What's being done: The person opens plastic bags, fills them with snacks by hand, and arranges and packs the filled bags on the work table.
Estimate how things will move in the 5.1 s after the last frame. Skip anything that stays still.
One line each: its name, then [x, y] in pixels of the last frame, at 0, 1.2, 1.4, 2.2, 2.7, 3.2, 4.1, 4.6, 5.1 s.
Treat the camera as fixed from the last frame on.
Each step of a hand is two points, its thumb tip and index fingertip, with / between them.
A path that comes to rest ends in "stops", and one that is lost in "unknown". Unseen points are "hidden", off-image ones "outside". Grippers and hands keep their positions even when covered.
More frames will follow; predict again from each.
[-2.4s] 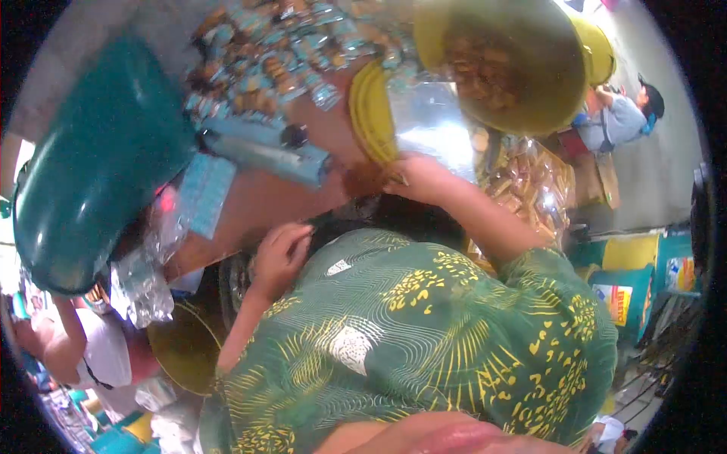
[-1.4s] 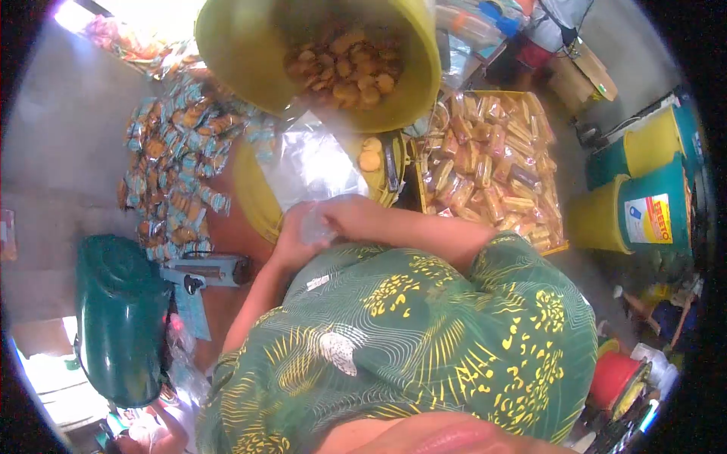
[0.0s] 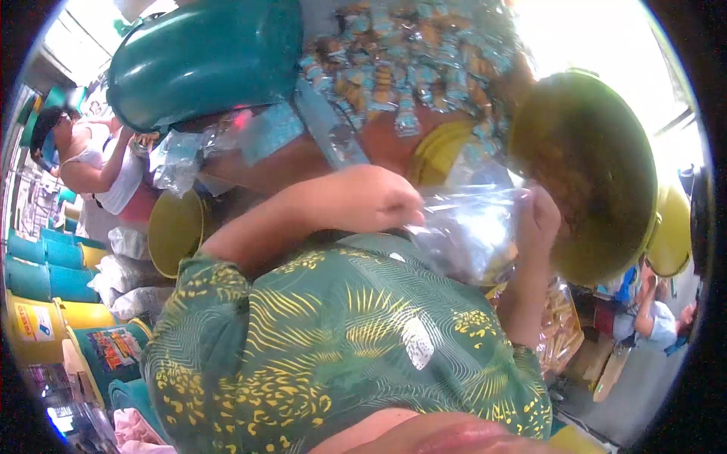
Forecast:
clear plastic bag: [468, 230] [335, 196] [350, 223] [383, 343] [441, 315] [473, 303] [471, 314] [460, 297] [477, 279]
handful of wrapped biscuit packets: hidden hidden hidden [494, 157] [531, 165] [494, 297] [462, 314] [437, 285] [451, 269]
left hand: [417, 222]/[403, 217] [294, 264]/[297, 232] [337, 288]/[333, 245] [319, 343]/[318, 320] [390, 323]/[416, 289] [441, 309]/[458, 259] [422, 327]/[451, 274] [407, 306]/[437, 250] [411, 295]/[434, 226]
right hand: [520, 190]/[518, 197] [485, 185]/[475, 165] [497, 205]/[498, 191] [480, 193]/[479, 171] [521, 196]/[541, 163] [482, 291]/[493, 269] [461, 338]/[435, 329] [487, 152]/[493, 147] [499, 182]/[505, 179]

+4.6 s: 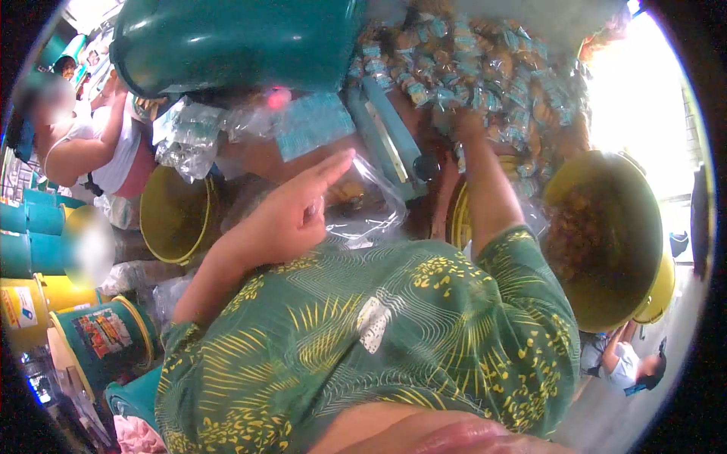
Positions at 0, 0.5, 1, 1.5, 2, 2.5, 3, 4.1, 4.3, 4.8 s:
clear plastic bag: [361, 204] [369, 185] [351, 186] [318, 185] [330, 183] [371, 172] [366, 161] [356, 171] [367, 173] [357, 166]
handful of wrapped biscuit packets: [344, 195] [358, 177] [339, 191] [307, 189] [322, 185] hidden hidden hidden hidden hidden
handful of wrapped biscuit packets: hidden hidden [468, 131] [463, 131] [455, 131] [439, 130] [364, 167] hidden hidden hidden
handful of wrapped biscuit packets: hidden hidden hidden hidden hidden hidden hidden [459, 120] [448, 126] [409, 144]
left hand: [312, 215]/[345, 157] [312, 196]/[343, 133] [303, 186]/[318, 146] [279, 166]/[296, 134] [302, 171]/[311, 127] [333, 177]/[352, 127] [339, 176]/[368, 132] [317, 171]/[338, 115] [331, 181]/[351, 124] [336, 166]/[351, 115]
right hand: [447, 114]/[455, 111] [454, 140]/[462, 140] [457, 142]/[466, 132] [428, 166]/[431, 144] [430, 152]/[434, 128] [394, 177]/[413, 94] [374, 172]/[364, 153] [461, 133]/[469, 120] [457, 132]/[459, 118] [382, 151]/[378, 92]

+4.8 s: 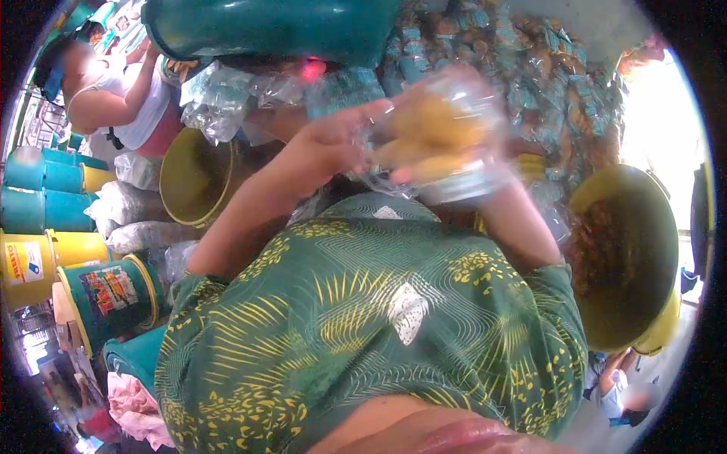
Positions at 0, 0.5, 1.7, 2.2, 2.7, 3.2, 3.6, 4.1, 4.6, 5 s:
clear plastic bag: [386, 153] [380, 161] [361, 109] [365, 112] [405, 141] [384, 164] [388, 169] [392, 161] [438, 166] [466, 187]
handful of wrapped biscuit packets: [441, 138] [383, 170] hidden hidden hidden hidden hidden hidden hidden hidden
handful of wrapped biscuit packets: hidden hidden hidden hidden hidden hidden hidden hidden [531, 213] [552, 207]
left hand: [366, 151]/[386, 101] [360, 165]/[384, 112] [329, 142]/[334, 108] [330, 143]/[339, 108] [352, 163]/[385, 109] [335, 175]/[363, 119] [340, 177]/[371, 122] [337, 160]/[376, 114] [402, 153]/[438, 114] [432, 172]/[468, 143]
right hand: [413, 142]/[416, 82] [391, 190]/[366, 164] [447, 62]/[447, 48] [407, 64]/[403, 53] [484, 110]/[480, 89] [491, 192]/[495, 176] [544, 189]/[539, 192] [506, 204]/[525, 195] [511, 223]/[535, 212] [534, 222]/[557, 197]

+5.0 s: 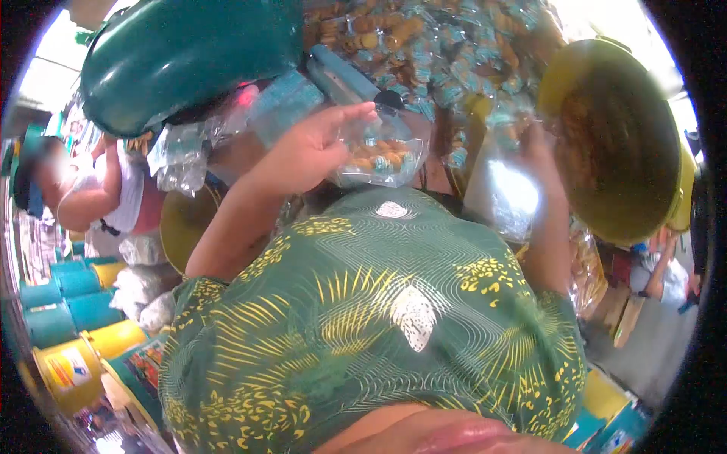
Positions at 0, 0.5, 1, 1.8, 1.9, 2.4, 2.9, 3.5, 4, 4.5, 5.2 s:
clear plastic bag: [381, 150] [354, 160] [371, 151] [382, 149] [396, 149] [391, 154] [397, 158] [400, 158] stops
handful of wrapped biscuit packets: [513, 127] [357, 142] hidden hidden hidden hidden hidden hidden hidden hidden hidden
left hand: [338, 151]/[365, 108] [330, 175]/[341, 129] [320, 172]/[338, 120] [323, 162]/[351, 109] [340, 156]/[378, 106] [333, 166]/[366, 114] [337, 175]/[375, 124] [340, 175]/[377, 126] [336, 171]/[375, 127] [336, 173]/[373, 125] [335, 158]/[373, 128]
right hand: [499, 150]/[516, 114] [384, 161]/[363, 113] [441, 50]/[445, 47] [478, 148]/[486, 135] [478, 161]/[485, 152] [476, 157]/[496, 142] [512, 144]/[527, 143] [514, 160]/[523, 159] [517, 181]/[517, 159] [517, 180]/[526, 172] [486, 168]/[498, 159]

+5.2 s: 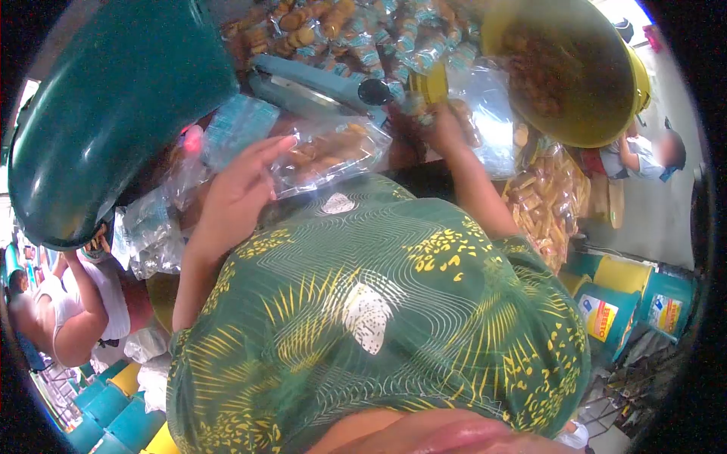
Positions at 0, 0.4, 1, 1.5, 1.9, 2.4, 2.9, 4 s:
clear plastic bag: [331, 154] [328, 155] [309, 163] [316, 158] [317, 155] [321, 154] [319, 151] [313, 158]
handful of wrapped biscuit packets: [437, 113] [466, 109] [438, 88] [421, 113] [316, 136] hidden hidden hidden
left hand: [266, 186]/[289, 142] [270, 185]/[292, 145] [271, 183]/[279, 126] [271, 172]/[272, 115] [297, 170]/[285, 116] [292, 168]/[298, 109] [277, 184]/[267, 169] [278, 147]/[274, 144]
right hand: [419, 123]/[427, 110] [459, 136]/[468, 118] [430, 134]/[426, 74] [387, 196]/[337, 111] [329, 135]/[319, 101] [327, 145]/[323, 129] [386, 149]/[369, 130] [354, 144]/[360, 128]

